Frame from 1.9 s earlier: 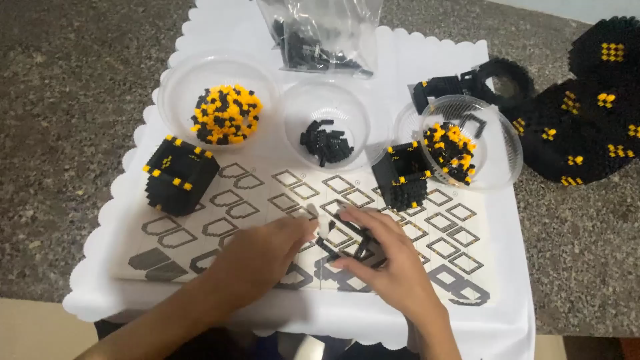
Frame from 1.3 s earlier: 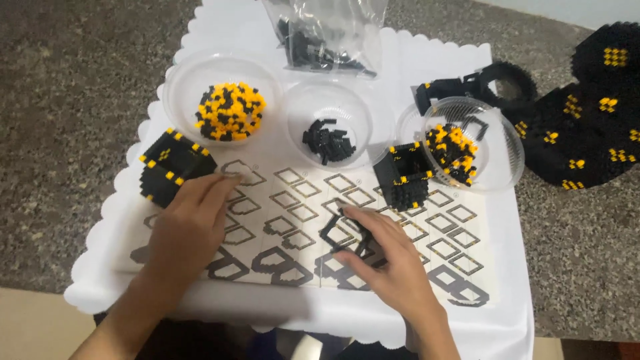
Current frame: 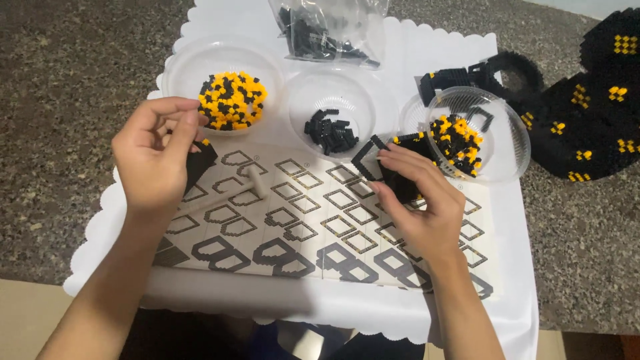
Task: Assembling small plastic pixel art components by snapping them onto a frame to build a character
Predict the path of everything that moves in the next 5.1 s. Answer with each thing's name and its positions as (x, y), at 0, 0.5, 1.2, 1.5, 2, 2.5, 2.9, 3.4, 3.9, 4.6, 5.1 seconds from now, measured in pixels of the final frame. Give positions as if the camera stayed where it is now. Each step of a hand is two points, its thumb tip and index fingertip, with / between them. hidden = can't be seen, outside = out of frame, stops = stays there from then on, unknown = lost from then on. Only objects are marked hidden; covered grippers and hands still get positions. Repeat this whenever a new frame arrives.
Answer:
black square brick frame: (375, 163) (390, 153) (366, 179) (360, 182) (363, 192) (365, 191) (364, 178) (377, 171) (366, 179) (357, 183) (355, 181)
left hand: (191, 114)/(194, 106) (211, 126)/(218, 125) (343, 184)/(351, 162) (340, 180)/(347, 161) (344, 191)/(353, 172) (341, 190)/(352, 174) (338, 180)/(346, 166) (315, 145)/(320, 140) (344, 182)/(344, 165) (338, 181)/(338, 164) (337, 181)/(336, 162)
right hand: (371, 183)/(384, 163) (385, 175)/(408, 154) (362, 200)/(407, 170) (379, 184)/(410, 146) (375, 180)/(373, 171) (381, 175)/(378, 166) (391, 170)/(392, 155) (406, 162)/(405, 152) (394, 173)/(394, 164) (466, 142)/(465, 130) (458, 131)/(457, 127)

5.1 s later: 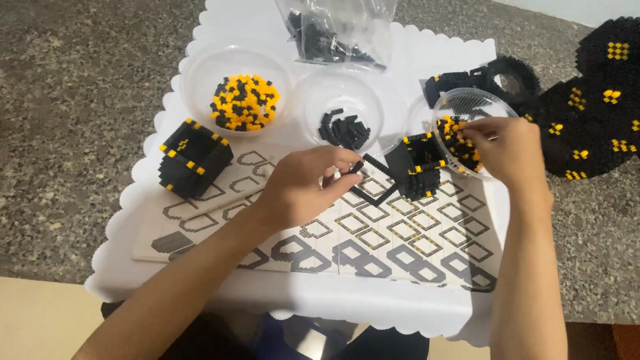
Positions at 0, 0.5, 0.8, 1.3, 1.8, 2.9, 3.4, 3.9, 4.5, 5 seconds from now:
black square brick frame: (373, 180) (362, 186) (354, 182) (353, 198) (346, 199) (350, 200) (350, 202) (349, 202) (353, 197) (347, 197)
left hand: (355, 181)/(354, 162) (354, 173)/(359, 162) (346, 161)/(355, 150) (356, 167)/(364, 170) (361, 174)/(360, 175) (360, 174)/(355, 177) (359, 172)/(352, 179) (358, 173)/(348, 181) (359, 184)/(357, 162) (355, 180)/(356, 171)
right hand: (465, 133)/(464, 129) (382, 164)/(378, 161) (367, 168)/(364, 161) (364, 175)/(356, 170) (366, 198)/(364, 169) (374, 195)/(373, 174) (375, 195)/(373, 174) (374, 195)/(374, 172) (380, 190)/(381, 166) (374, 187)/(374, 172)

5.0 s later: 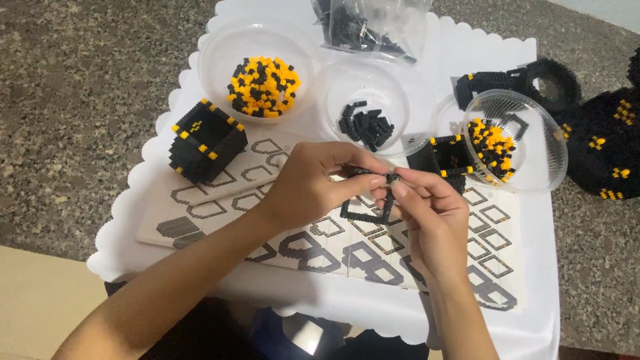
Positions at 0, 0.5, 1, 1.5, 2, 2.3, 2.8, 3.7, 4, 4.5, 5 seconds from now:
black square brick frame: (368, 197) (368, 194) (368, 195) (367, 195) (367, 195) (367, 196) (336, 210) (352, 210) (350, 212) stops
small white plastic hammer: (235, 192) (235, 192) (235, 192) (235, 192) (235, 192) (235, 192) (235, 192) (313, 202) (312, 198) (303, 200) (306, 199)
left hand: (380, 180)/(383, 170) (381, 175)/(384, 164) (382, 174)/(385, 167) (384, 176)/(387, 169) (385, 179)/(387, 171) (383, 180)/(386, 173) (339, 178)/(340, 172) (314, 197)/(329, 183) (318, 196)/(322, 188) (325, 188)/(323, 182) (329, 200)/(319, 203)
right hand: (396, 188)/(398, 172) (399, 187)/(400, 171) (398, 186)/(399, 170) (398, 187)/(398, 170) (398, 186)/(399, 171) (397, 188)/(397, 172) (387, 187)/(393, 166) (360, 233)/(347, 180) (358, 232)/(345, 180) (382, 199)/(369, 169) (359, 240)/(353, 191)

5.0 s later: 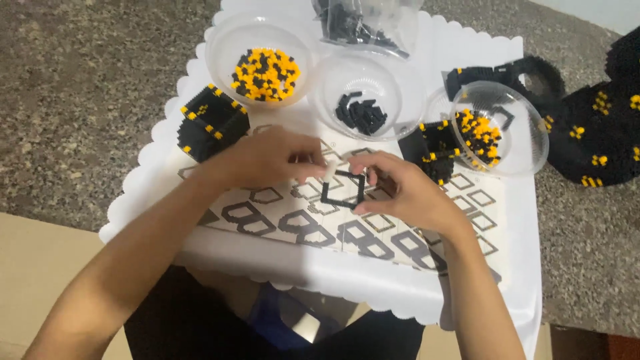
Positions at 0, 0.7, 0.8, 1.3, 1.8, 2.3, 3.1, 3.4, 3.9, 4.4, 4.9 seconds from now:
black square brick frame: (343, 189) (346, 191) (346, 191) (348, 189) (348, 188) (349, 187) (349, 188) (351, 184) (349, 178) (342, 167) (353, 177)
small white plastic hammer: (304, 165) (308, 162) (305, 166) (312, 157) (309, 165) (312, 158) (309, 159) (313, 161) (302, 145) hidden hidden
left hand: (325, 170)/(316, 175) (330, 171)/(327, 179) (326, 170)/(320, 179) (333, 165)/(326, 172) (331, 172)/(318, 180) (332, 169)/(325, 178) (331, 161)/(329, 172) (331, 166)/(331, 175) (324, 143)/(330, 138) (328, 149)/(334, 146) (337, 162)/(342, 151)
right hand: (353, 211)/(347, 166) (358, 217)/(354, 161) (357, 218)/(354, 154) (357, 214)/(354, 156) (357, 216)/(351, 169) (358, 216)/(351, 169) (359, 215)/(350, 166) (361, 209)/(356, 163) (364, 202)/(353, 145) (388, 167)/(384, 132) (379, 167)/(374, 149)

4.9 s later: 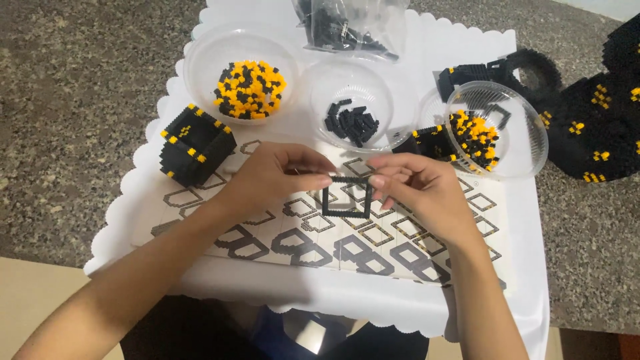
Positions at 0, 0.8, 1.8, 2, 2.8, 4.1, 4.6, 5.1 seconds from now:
black square brick frame: (347, 197) (315, 172) (310, 177) (300, 164) (299, 159) (281, 148) stops
small black brick: hidden hidden hidden hidden (354, 109) (328, 178) (323, 185) (325, 192)
small black brick: hidden hidden hidden hidden hidden (342, 177) (347, 191) (346, 195)
left hand: (329, 182)/(334, 169) (302, 153)/(308, 145) (328, 194)/(328, 162) (318, 172)/(321, 153) (316, 168)/(318, 153) (327, 184)/(329, 172) (326, 188)/(324, 180) (331, 192)/(326, 190)
right hand: (374, 184)/(367, 164) (430, 139)/(428, 129) (364, 133)/(355, 117) (354, 139)/(348, 120) (365, 116)/(354, 108) (348, 188)/(353, 165) (355, 201)/(348, 183) (357, 205)/(349, 182)

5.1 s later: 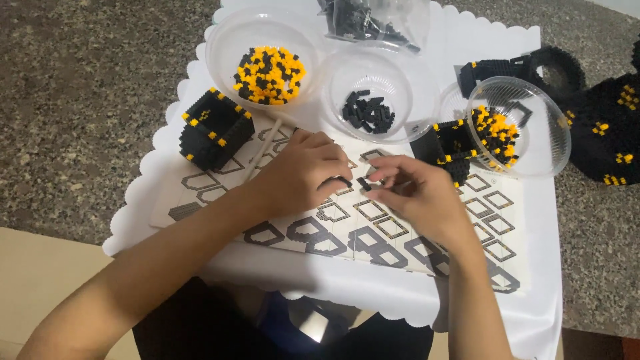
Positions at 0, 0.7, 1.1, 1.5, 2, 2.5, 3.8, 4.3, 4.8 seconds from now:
small black brick: (343, 181) (338, 183) (347, 171) (352, 168) stops
small black brick: (364, 184) (357, 188) (360, 176) (363, 173) stops
left hand: (348, 181)/(344, 179) (346, 184)/(343, 184) (347, 172)/(346, 170) (354, 176)/(359, 166) (355, 175)/(358, 161) stops
right hand: (375, 195)/(367, 171) (365, 193)/(356, 176) (370, 186)/(370, 158) (370, 185)/(373, 153) (371, 181)/(375, 153) (372, 181)/(375, 151) (370, 181)/(376, 150) stops

